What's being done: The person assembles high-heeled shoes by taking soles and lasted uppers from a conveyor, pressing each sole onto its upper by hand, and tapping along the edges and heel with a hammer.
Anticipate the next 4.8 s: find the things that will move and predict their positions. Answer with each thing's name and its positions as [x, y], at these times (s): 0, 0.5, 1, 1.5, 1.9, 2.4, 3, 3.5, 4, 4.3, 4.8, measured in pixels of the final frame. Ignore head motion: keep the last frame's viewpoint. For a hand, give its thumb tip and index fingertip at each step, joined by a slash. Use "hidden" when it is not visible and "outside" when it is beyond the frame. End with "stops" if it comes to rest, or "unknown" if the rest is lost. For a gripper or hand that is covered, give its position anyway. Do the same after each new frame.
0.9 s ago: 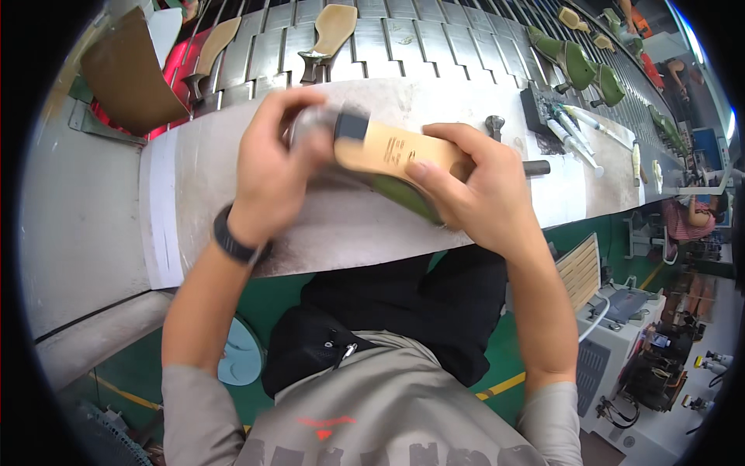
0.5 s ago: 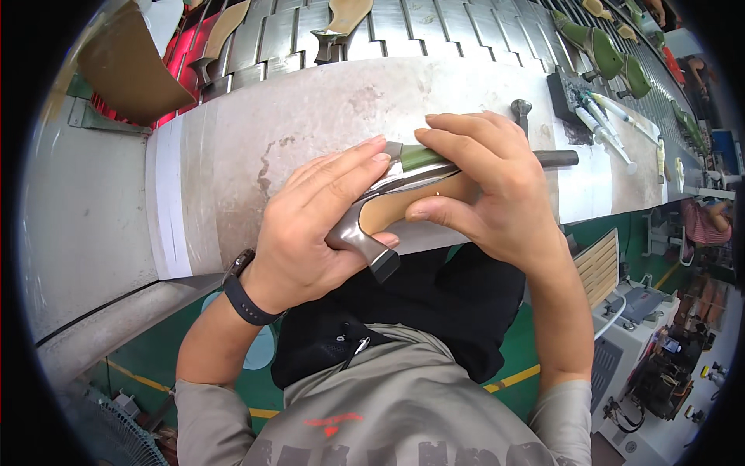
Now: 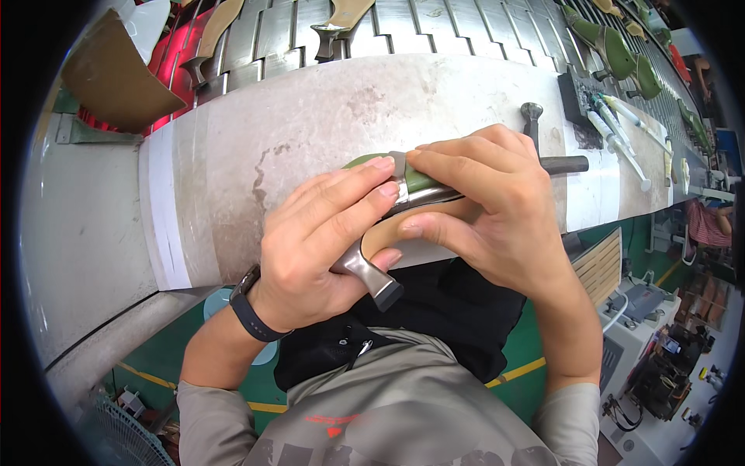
green high-heeled shoe on a last: [410, 196] [411, 201] [421, 201] [431, 196] [445, 184] [454, 187] [454, 187] [434, 193] [423, 185] [427, 186] [440, 187]
dark cobbler's hammer: [540, 154] [540, 154] [540, 154] [541, 175] [538, 214] [595, 163] [565, 249] [501, 303] [468, 314] [465, 324] [573, 227]
left hand: [397, 247]/[394, 182] [407, 256]/[394, 191] [419, 229]/[433, 138] [436, 213]/[452, 126] [455, 205]/[473, 106] [447, 220]/[479, 112] [444, 213]/[477, 108] [442, 224]/[463, 121] [417, 193]/[421, 138] [416, 189]/[420, 134] [449, 201]/[446, 109]
right hand: [414, 226]/[422, 157] [413, 234]/[421, 164] [453, 213]/[454, 146] [543, 190]/[549, 145] [534, 189]/[529, 154] [545, 145]/[539, 124] [503, 237]/[516, 192] [454, 268]/[486, 233] [422, 295]/[433, 257] [416, 300]/[424, 264] [547, 201]/[549, 166]

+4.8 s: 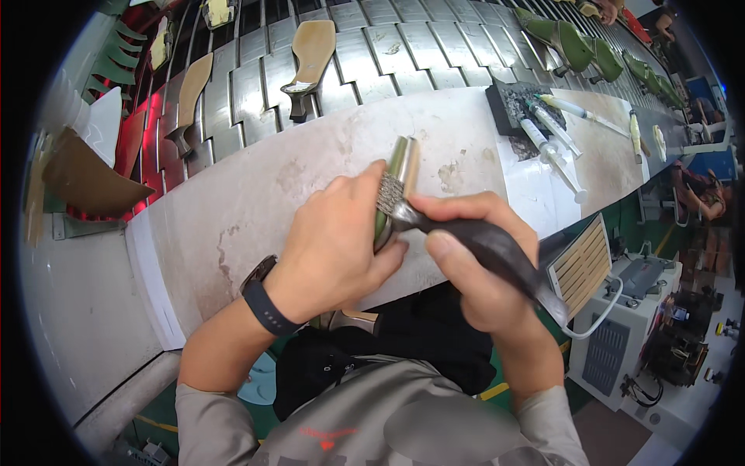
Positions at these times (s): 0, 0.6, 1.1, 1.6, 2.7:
green high-heeled shoe on a last: [382, 227] [315, 257] [331, 339] [289, 378] [285, 269]
dark cobbler's hammer: [489, 247] [476, 190] outside outside [390, 379]
left hand: [393, 238]/[377, 158] [356, 290]/[326, 80] [414, 339]/[389, 265] [411, 388]/[396, 406] [324, 325]/[304, 311]
right hand: [459, 230]/[459, 197] [430, 157]/[426, 154] outside/[488, 432] outside [355, 375]/[344, 344]

